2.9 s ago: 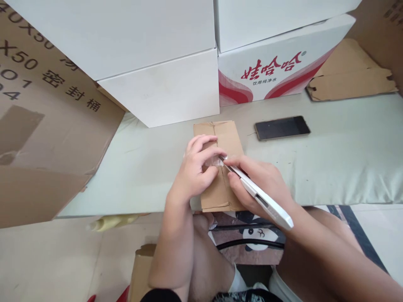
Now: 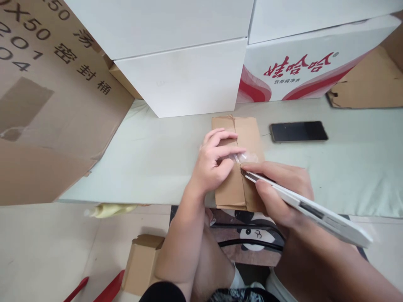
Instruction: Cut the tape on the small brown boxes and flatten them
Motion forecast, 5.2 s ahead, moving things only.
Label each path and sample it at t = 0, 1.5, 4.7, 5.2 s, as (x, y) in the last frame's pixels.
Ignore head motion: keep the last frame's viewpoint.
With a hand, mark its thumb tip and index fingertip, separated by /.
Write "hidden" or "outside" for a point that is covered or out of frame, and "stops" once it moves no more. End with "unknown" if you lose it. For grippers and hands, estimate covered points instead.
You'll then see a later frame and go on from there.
small brown cardboard box: (238, 163) (230, 162) (259, 153) (256, 153)
white utility knife: (305, 207) (265, 165) (275, 190) (275, 190)
left hand: (226, 159)/(243, 154) (219, 167)/(227, 140) unknown
right hand: (259, 179)/(240, 175) (259, 159)/(252, 152) (311, 145)/(309, 157) (308, 145)/(303, 154)

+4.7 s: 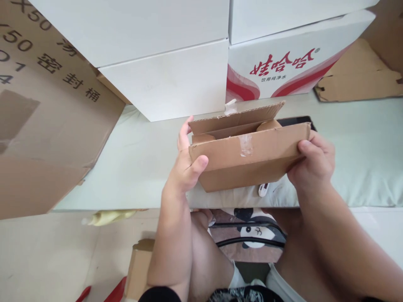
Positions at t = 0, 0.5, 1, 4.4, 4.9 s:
right hand: (295, 142)/(295, 154) (292, 142)/(289, 151) (293, 141)/(287, 150) unknown

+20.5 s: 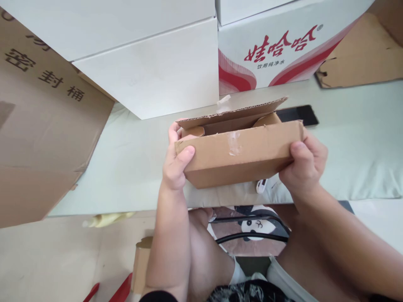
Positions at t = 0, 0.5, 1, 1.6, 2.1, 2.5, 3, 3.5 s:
small brown cardboard box: (236, 149) (236, 149) (237, 150) (240, 151) (235, 144) (212, 130) (232, 138) (217, 124)
right hand: (291, 143)/(275, 143) (290, 143)/(275, 143) (292, 158)/(280, 165) (275, 184)/(260, 138) (322, 156)/(298, 112) (283, 137)/(286, 112) (278, 131)/(286, 121) (267, 146)/(265, 140)

